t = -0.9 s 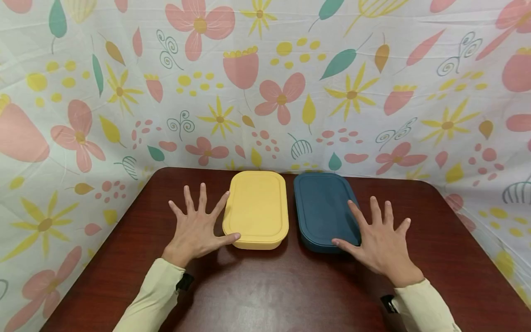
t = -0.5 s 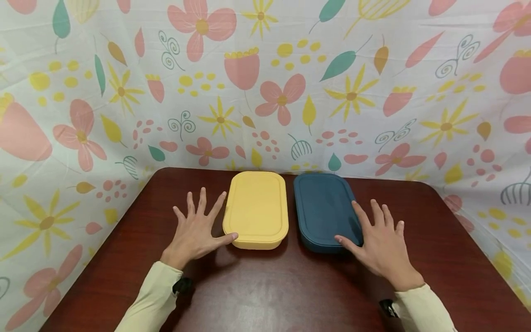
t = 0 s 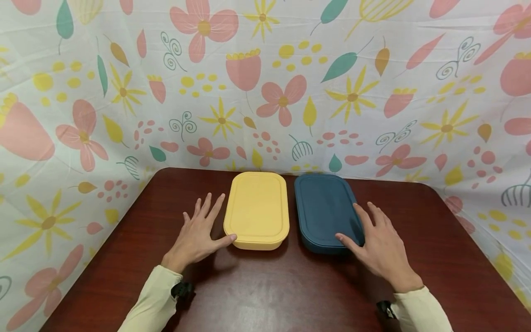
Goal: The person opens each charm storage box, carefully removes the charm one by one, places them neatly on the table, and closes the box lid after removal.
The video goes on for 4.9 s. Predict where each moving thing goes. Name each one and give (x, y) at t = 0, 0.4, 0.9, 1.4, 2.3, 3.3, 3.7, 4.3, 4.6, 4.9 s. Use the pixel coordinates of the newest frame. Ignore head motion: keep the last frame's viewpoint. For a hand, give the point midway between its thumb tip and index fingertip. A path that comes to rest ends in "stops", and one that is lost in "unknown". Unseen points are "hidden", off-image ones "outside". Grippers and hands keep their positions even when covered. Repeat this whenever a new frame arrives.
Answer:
right hand: (354, 221) (352, 220) (350, 219) (343, 218) (319, 217) (294, 221) (288, 223) (282, 225) stops

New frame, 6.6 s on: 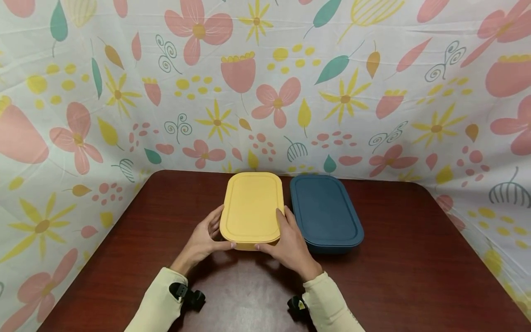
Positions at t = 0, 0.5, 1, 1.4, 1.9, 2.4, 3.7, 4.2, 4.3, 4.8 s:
yellow box lid: (252, 207) (252, 205) (250, 202) (247, 201) (243, 201) (239, 199) (226, 195) (221, 195) (221, 196) (217, 196)
left hand: (239, 223) (237, 222) (235, 219) (232, 219) (227, 219) (221, 217) (205, 213) (200, 213) (199, 214) (194, 211)

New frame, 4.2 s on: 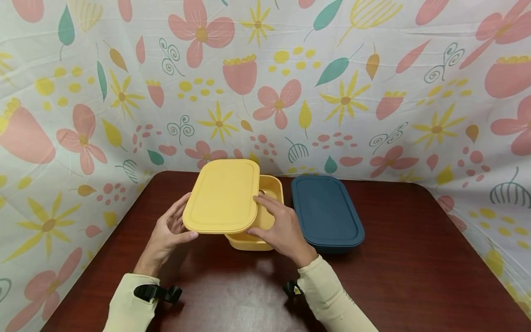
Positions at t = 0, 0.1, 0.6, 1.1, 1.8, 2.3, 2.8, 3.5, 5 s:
yellow box lid: (223, 196) (222, 196) (219, 196) (214, 194) (210, 195) (211, 195) (210, 196) (204, 191) (190, 190)
left hand: (202, 213) (202, 213) (196, 211) (192, 204) (184, 194) (183, 196) (181, 196) (172, 191) (158, 185)
right hand: (258, 214) (258, 212) (257, 209) (255, 203) (253, 204) (256, 200) (258, 198) (254, 192) (241, 186)

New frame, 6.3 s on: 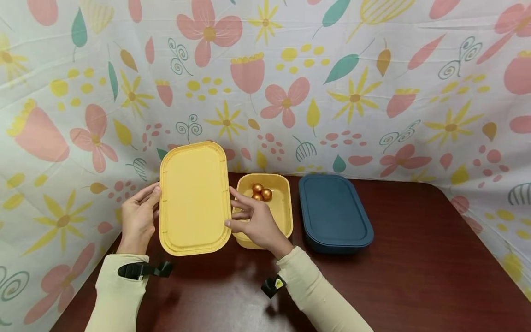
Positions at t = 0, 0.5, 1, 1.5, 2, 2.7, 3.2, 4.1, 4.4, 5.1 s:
yellow box lid: (195, 197) (197, 193) (196, 195) (190, 205) (183, 208) (182, 211) (183, 215) stops
left hand: (168, 183) (168, 179) (171, 201) (164, 214) (157, 217) (158, 221) (158, 225) (165, 232) stops
right hand: (235, 204) (239, 199) (238, 196) (233, 201) (220, 212) (210, 221) (206, 227) (208, 229) stops

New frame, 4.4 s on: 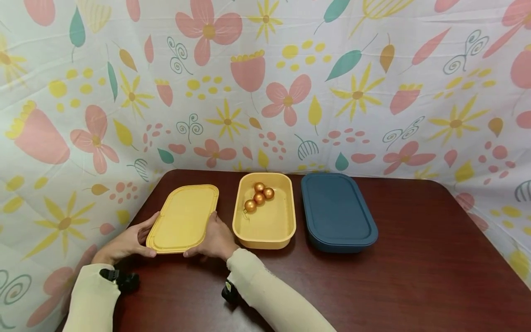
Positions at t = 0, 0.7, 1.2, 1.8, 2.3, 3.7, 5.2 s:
left hand: (168, 232) (170, 232) (171, 233) (163, 221) (159, 208) (222, 201) (306, 215)
right hand: (208, 230) (207, 233) (207, 235) (205, 234) (201, 228) (251, 218) (320, 208)

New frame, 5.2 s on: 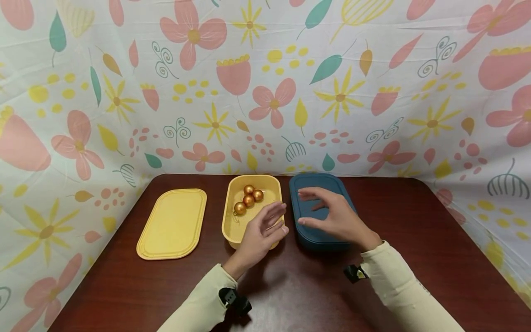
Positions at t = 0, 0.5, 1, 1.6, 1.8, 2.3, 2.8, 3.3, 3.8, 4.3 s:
left hand: (293, 214) (306, 214) (308, 211) (309, 210) (309, 211) (314, 212) (315, 213) (313, 212) (310, 207) (307, 203)
right hand: (307, 207) (322, 203) (337, 202) (353, 202) (356, 205) (355, 214) (354, 220) (354, 220) (355, 217) (361, 213)

